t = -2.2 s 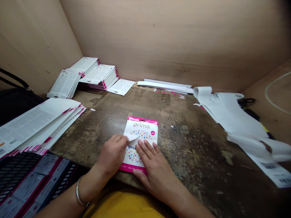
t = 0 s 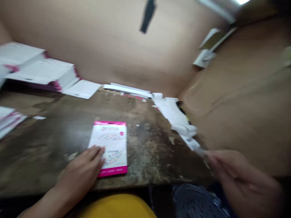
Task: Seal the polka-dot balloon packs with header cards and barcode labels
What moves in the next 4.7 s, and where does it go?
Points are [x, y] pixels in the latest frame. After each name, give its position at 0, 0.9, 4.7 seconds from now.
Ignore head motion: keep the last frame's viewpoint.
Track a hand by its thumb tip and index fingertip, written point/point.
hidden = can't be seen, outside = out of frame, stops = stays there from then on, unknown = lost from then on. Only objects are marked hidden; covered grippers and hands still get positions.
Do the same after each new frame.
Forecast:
white paper band: [112, 145] [99, 146] hidden
white barcode label: [202, 154] [107, 143] hidden
left hand: [100, 167]/[103, 156] [97, 161]/[101, 152] unknown
right hand: [210, 157]/[204, 154] [108, 142]/[112, 146] unknown

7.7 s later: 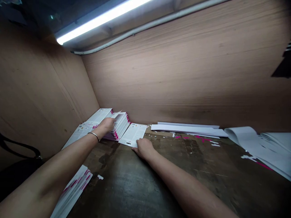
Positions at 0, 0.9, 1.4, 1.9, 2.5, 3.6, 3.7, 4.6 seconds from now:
bundle of polka-dot balloon packs: [115, 119] [116, 118] [115, 117] [131, 157] outside outside outside outside
single white and pink balloon pack: [133, 134] [133, 135] [133, 134] [148, 203] hidden hidden hidden hidden
left hand: [118, 124]/[116, 121] [119, 124]/[117, 117] [120, 123]/[118, 121] [119, 157]/[126, 150] outside outside outside outside
right hand: [134, 148]/[138, 145] [135, 148]/[138, 143] [135, 148]/[137, 144] outside unknown

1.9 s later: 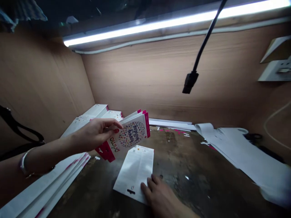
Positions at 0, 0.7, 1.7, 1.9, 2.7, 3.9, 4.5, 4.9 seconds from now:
bundle of polka-dot balloon packs: [125, 136] [140, 179] [137, 189] [143, 189] [150, 205] [152, 194] [152, 188] [153, 185]
single white and pink balloon pack: [135, 173] outside hidden hidden hidden hidden hidden hidden
white paper band: hidden hidden hidden hidden hidden [163, 124] [167, 123] [172, 123]
left hand: [119, 131]/[123, 130] [130, 176]/[138, 168] [131, 187]/[129, 170] [133, 194]/[131, 172] [141, 191]/[137, 173] [149, 132]/[150, 131] [152, 125]/[152, 123] [157, 125]/[156, 126]
right hand: [148, 205]/[143, 188] outside [153, 176]/[161, 171] [151, 194]/[153, 174] [157, 201]/[151, 187] [149, 195]/[144, 186] unknown

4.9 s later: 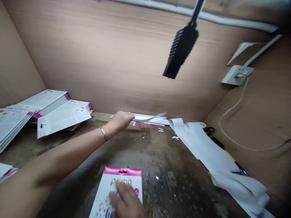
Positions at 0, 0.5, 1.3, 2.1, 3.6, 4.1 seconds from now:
bundle of polka-dot balloon packs: [116, 200] outside outside outside outside outside
white paper band: [148, 119] outside outside outside outside outside
left hand: [131, 121]/[131, 121] [96, 211]/[93, 188] outside outside outside/[103, 210] outside
right hand: [115, 204]/[113, 191] [155, 215]/[145, 201] [126, 201]/[129, 209] [116, 207]/outside outside outside

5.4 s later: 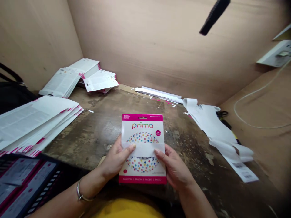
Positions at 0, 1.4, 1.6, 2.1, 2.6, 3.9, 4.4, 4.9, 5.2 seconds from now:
white paper band: [143, 150] [142, 146] [140, 145] [140, 145] [141, 146] hidden hidden [144, 146] [140, 144]
white barcode label: hidden hidden hidden hidden hidden hidden hidden [230, 165] [147, 137]
left hand: [135, 144]/[132, 132] [129, 144]/[131, 147] stops
right hand: [155, 150]/[151, 143] [156, 151]/[155, 144] [138, 166]/[140, 146] [141, 169]/[141, 149] [141, 174]/[143, 148] outside/[268, 161] unknown

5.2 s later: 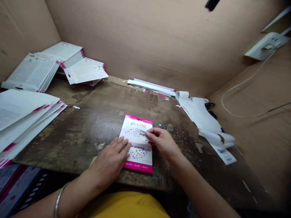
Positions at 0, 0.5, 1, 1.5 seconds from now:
white barcode label: [142, 134] [133, 138] [132, 139] [132, 141]
right hand: [144, 133]/[145, 136] [137, 138]/[138, 141] [136, 139]/[137, 141] [139, 139]/[143, 135]

